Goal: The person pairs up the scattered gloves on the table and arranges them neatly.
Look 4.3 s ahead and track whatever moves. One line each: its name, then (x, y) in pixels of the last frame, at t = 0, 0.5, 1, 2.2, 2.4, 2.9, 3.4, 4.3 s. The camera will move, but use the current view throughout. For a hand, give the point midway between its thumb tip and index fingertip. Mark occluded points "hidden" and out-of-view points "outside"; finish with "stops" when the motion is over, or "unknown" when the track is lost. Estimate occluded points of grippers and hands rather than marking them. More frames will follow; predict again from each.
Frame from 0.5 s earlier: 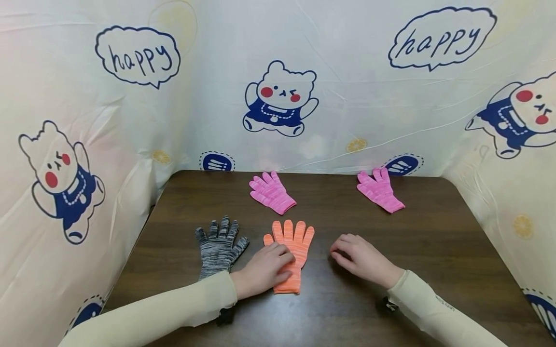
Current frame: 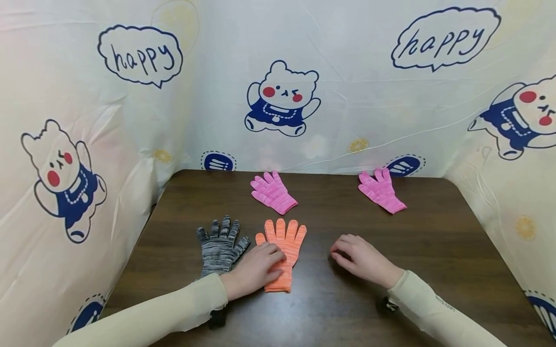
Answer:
pink knit glove: (275, 194) (275, 194) (275, 194) (273, 194) (274, 194) (275, 195) (276, 195) (288, 195)
right hand: (324, 258) (323, 257) (312, 239) (272, 194) (269, 193) (267, 193) (269, 192) (285, 188)

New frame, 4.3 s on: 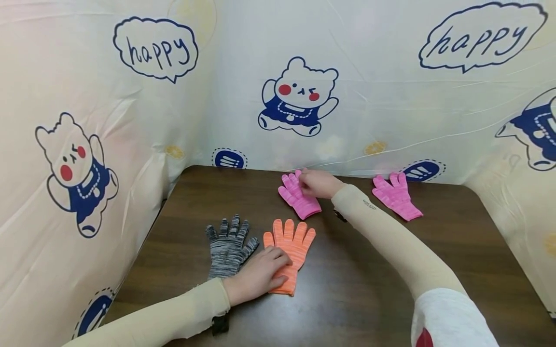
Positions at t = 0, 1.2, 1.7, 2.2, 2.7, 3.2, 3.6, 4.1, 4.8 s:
pink knit glove: (299, 197) (332, 221) (344, 239) (344, 256) (339, 262) stops
right hand: (296, 189) (331, 217) (344, 235) (345, 253) (340, 262) (339, 262) stops

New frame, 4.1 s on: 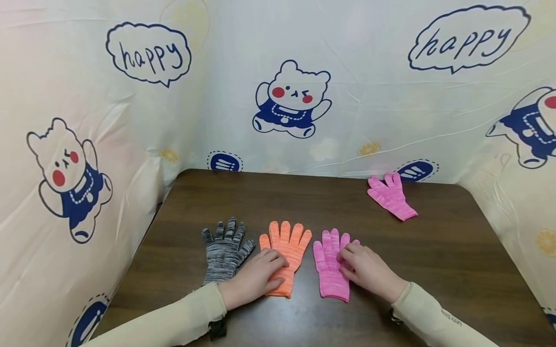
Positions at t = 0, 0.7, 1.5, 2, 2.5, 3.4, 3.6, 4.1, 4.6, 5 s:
left hand: (278, 274) (279, 274) (284, 273) (315, 279) (326, 282) (326, 286) stops
right hand: (331, 269) (333, 267) (335, 267) (335, 266) (335, 265) (344, 253) (352, 243) (372, 224) (382, 209) (385, 201)

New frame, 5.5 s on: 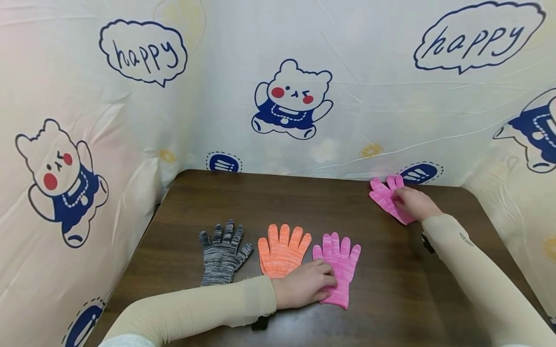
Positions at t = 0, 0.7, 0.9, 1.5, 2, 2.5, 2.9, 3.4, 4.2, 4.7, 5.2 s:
pink knit glove: (392, 200) (393, 205) (394, 207) (398, 215) (396, 221) (396, 238) (394, 251) (393, 269) (390, 272) stops
right hand: (387, 204) (389, 207) (392, 208) (398, 213) (397, 220) (398, 236) (395, 249) (393, 269) (383, 270) stops

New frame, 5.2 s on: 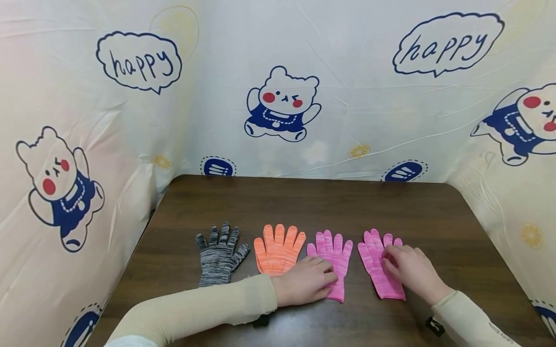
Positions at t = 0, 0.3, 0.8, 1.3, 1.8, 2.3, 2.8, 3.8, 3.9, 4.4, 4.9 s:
pink knit glove: (381, 264) (381, 264) (382, 264) (382, 264) (383, 263) (384, 264) (384, 263) (375, 256) (373, 255) (364, 254) (353, 255)
left hand: (325, 288) (337, 294) (359, 291) (369, 302) (379, 302) (376, 298) (373, 298) (361, 292) (359, 291) (349, 291) (336, 295)
right hand: (376, 262) (379, 254) (375, 239) (369, 236) (369, 235) (370, 236) (374, 234) (371, 225) (369, 223) (361, 222) (349, 222)

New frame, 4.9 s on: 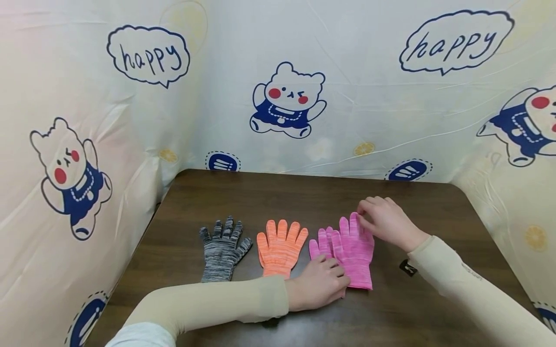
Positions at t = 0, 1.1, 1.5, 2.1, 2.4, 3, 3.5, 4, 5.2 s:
pink knit glove: (354, 252) (336, 257) (334, 258) (332, 260) stops
left hand: (337, 290) (315, 294) stops
right hand: (352, 219) (331, 224) (329, 228) (328, 233) (325, 231) (313, 233) (315, 233) (312, 231) (308, 242)

